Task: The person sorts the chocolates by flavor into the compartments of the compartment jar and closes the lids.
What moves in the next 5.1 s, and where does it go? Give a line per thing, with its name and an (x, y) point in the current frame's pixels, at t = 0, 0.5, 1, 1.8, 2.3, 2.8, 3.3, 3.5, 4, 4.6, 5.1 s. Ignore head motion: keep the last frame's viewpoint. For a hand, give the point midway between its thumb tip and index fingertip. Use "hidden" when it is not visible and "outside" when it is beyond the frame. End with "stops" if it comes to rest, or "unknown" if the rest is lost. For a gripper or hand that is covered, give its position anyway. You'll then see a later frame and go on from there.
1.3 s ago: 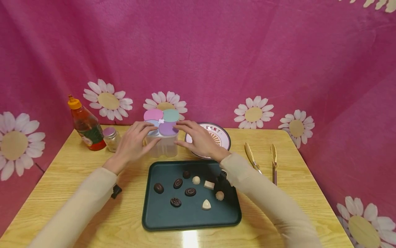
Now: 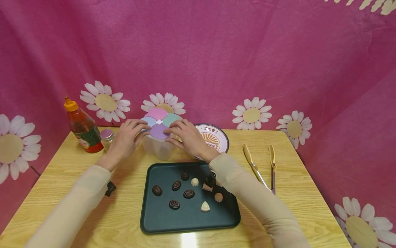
left hand: (154, 132) (157, 138) (159, 136) (157, 131) (156, 126) (157, 121) stops
right hand: (169, 136) (168, 136) (166, 135) (169, 130) (170, 124) (171, 120) (174, 119) (182, 122) (219, 138) (260, 162) (273, 173)

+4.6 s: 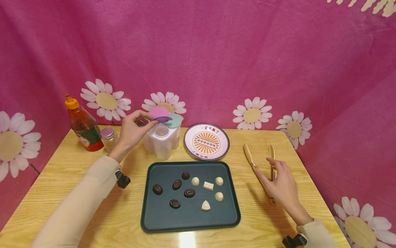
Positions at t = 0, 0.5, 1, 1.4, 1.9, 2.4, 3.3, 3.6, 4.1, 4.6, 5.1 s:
yellow-tipped metal tongs: (265, 170) (265, 170) (265, 170) (265, 169) (270, 167) (271, 165) (252, 186) (250, 190) (248, 190) (247, 187) (229, 167)
round white chocolate: (219, 181) (219, 181) (219, 181) (219, 181) (219, 181) (219, 181) (219, 181) (219, 181) (220, 179) (215, 174) (195, 153)
right hand: (261, 162) (273, 173) (265, 175) (264, 173) (271, 168) (273, 168) (260, 189) (259, 192) (257, 192) (254, 188) (238, 168)

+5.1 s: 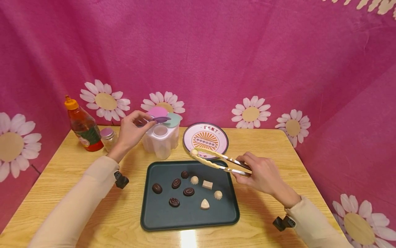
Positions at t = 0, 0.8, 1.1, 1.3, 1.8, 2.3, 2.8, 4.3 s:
yellow-tipped metal tongs: (225, 164) (192, 137) (189, 136) (189, 136) (196, 138) (223, 152) (236, 166) (232, 186)
round white chocolate: (194, 152) (164, 129) (161, 128) (161, 128) (162, 141) (163, 153) stops
right hand: (237, 167) (208, 142) (203, 140) (202, 140) (211, 142) (234, 156) (247, 170) (244, 187)

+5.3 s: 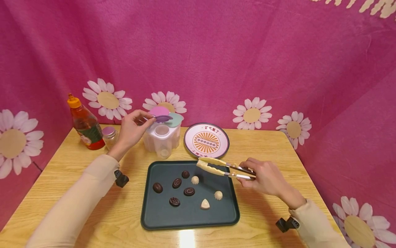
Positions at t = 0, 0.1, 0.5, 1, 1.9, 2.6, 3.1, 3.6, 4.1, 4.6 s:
yellow-tipped metal tongs: (228, 170) (226, 167) (215, 149) (195, 136) (188, 133) (211, 144) (227, 159) (228, 173) (223, 182) (222, 184)
rectangular white chocolate: (202, 164) (200, 160) (188, 142) (169, 129) (165, 149) stops
right hand: (240, 172) (239, 169) (228, 152) (210, 140) (203, 135) (224, 146) (239, 162) (240, 174) (235, 182) (233, 184)

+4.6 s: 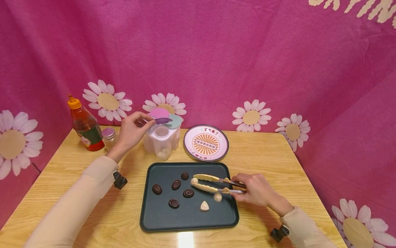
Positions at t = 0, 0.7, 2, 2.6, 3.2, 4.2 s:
yellow-tipped metal tongs: (222, 185) (220, 168) (189, 136) (201, 141) (227, 164) (238, 210)
round white chocolate: (194, 181) (192, 161) (163, 129) (161, 150) stops
right hand: (232, 185) (232, 169) (204, 139) (216, 146) (240, 168) (248, 211)

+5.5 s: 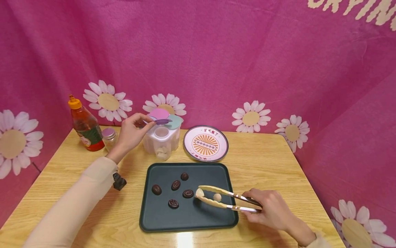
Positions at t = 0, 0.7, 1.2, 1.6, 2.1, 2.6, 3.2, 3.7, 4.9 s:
yellow-tipped metal tongs: (231, 201) (210, 165) (193, 145) (190, 136) (193, 137) (217, 150) (237, 176) (243, 191) (237, 187)
triangular white chocolate: (199, 193) (180, 159) (165, 139) (163, 130) (164, 149) stops
ridged round white chocolate: (217, 198) (217, 198) (217, 198) (217, 198) (217, 198) (217, 198) (217, 198) (217, 198) (209, 187)
right hand: (243, 202) (224, 167) (209, 148) (204, 140) (208, 140) (230, 152) (248, 175) (254, 190) (248, 186)

